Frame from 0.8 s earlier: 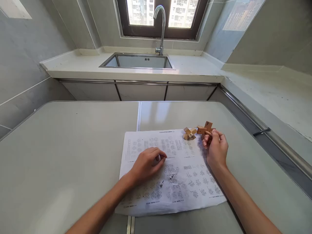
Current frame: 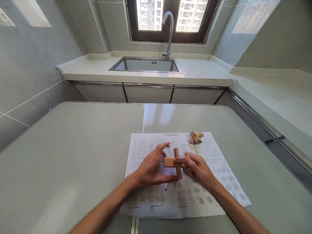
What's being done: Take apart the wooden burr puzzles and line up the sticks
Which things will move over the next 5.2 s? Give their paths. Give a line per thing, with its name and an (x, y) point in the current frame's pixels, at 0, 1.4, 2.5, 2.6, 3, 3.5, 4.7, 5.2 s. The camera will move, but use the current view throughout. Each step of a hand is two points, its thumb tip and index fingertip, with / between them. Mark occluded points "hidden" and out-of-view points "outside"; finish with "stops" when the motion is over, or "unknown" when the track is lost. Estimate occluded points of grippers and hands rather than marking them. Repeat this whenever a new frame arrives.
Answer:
flat wooden slat with side notch: (170, 162) (166, 165) (171, 156) (171, 156) (172, 154) (173, 155) (179, 183) (184, 160)
flat wooden slat with notched slot: (178, 163) (173, 165) (173, 168) (173, 168) (173, 168) (173, 167) hidden (165, 152)
flat wooden slat with closed slot: (179, 161) (176, 165) (166, 162) (166, 162) (167, 159) (168, 158) (174, 171) (165, 148)
left hand: (177, 181)/(171, 145) (173, 177)/(175, 153) (179, 186)/(173, 145) (178, 183)/(173, 146) (177, 181)/(173, 148) (175, 178)/(172, 147) (177, 197)/(186, 163) (170, 168)/(163, 138)
right hand: (184, 157)/(190, 169) (178, 158)/(177, 163) (179, 160)/(176, 160) (179, 161)/(176, 160) (179, 159)/(177, 159) (180, 158)/(176, 150) (182, 167)/(172, 152) (187, 158)/(182, 144)

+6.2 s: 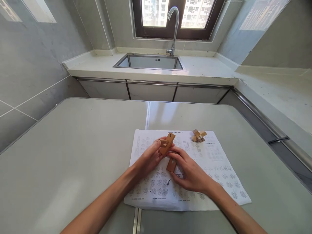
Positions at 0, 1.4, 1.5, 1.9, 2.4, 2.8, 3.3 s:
flat wooden slat with side notch: (171, 165) hidden hidden (178, 167) (178, 167) (178, 167) (176, 164)
flat wooden slat with notched slot: (163, 143) (177, 160) (176, 157) (169, 151) (163, 149) (166, 158) (167, 155)
flat wooden slat with closed slot: (167, 144) (183, 143) (182, 143) (180, 140) (198, 160) (188, 161) (178, 162)
left hand: (161, 141)/(171, 138) (186, 175)/(175, 146) (185, 168)/(176, 144) (177, 151)/(184, 142) (167, 142)/(158, 159) (171, 152)/(161, 161) (175, 159)/(172, 151)
right hand: (173, 172)/(165, 155) (177, 157)/(176, 145) (177, 155)/(175, 143) (176, 150)/(174, 138) (197, 153)/(193, 151) (183, 158)/(181, 155) (181, 158)/(179, 154)

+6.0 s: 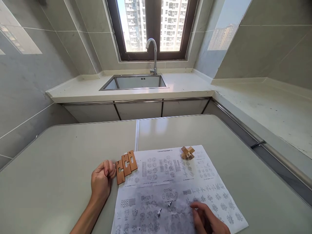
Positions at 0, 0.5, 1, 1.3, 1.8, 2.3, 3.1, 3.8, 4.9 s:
notched square wooden stick: (188, 153) (188, 153) (188, 153) (188, 153) (183, 154) (156, 168) (148, 192) (146, 193) (148, 196)
notched square wooden stick: hidden hidden hidden hidden hidden (151, 165) (144, 183) (140, 184) (143, 183)
notched square wooden stick: hidden hidden hidden hidden hidden (159, 162) (152, 183) (150, 183) (151, 186)
left hand: (112, 173)/(105, 176) (112, 173)/(104, 176) (111, 173)/(104, 176) (113, 172)/(105, 176) (114, 171)/(108, 177) (141, 181)/(143, 173) (152, 200)/(147, 173) (151, 199)/(146, 176) (154, 204)/(148, 177)

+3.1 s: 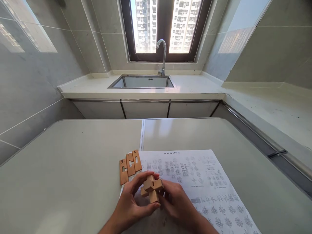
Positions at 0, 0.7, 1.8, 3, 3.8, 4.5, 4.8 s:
notched square wooden stick: (154, 194) (152, 195) (154, 199) (145, 187) (143, 186) (152, 200) (150, 202)
notched square wooden stick: (149, 184) (145, 185) (149, 185) (143, 176) (143, 176) (150, 186) (152, 188)
notched square wooden stick: (157, 185) (156, 185) (158, 188) (160, 188) (151, 195) hidden hidden
left hand: (157, 204)/(153, 173) (158, 203)/(152, 177) (160, 209)/(155, 178) (148, 194)/(147, 170) (145, 189)/(145, 169) (158, 214)/(154, 178) (156, 218)/(153, 181)
right hand: (156, 195)/(155, 201) (150, 197)/(153, 201) (153, 192)/(151, 192) (153, 191)/(148, 192) (152, 195)/(146, 177) (156, 193)/(154, 194) (159, 191)/(153, 197)

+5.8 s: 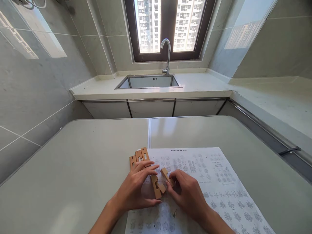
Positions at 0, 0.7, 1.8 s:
notched square wooden stick: (156, 187) (154, 185) (159, 160)
notched square wooden stick: (167, 177) (164, 179) (169, 165)
notched square wooden stick: (161, 187) (159, 185) (165, 166)
left hand: (156, 201)/(158, 175) (157, 193)/(158, 171) (169, 172)/(175, 160)
right hand: (170, 182)/(171, 183) (166, 184)/(168, 187) (193, 207)/(185, 199)

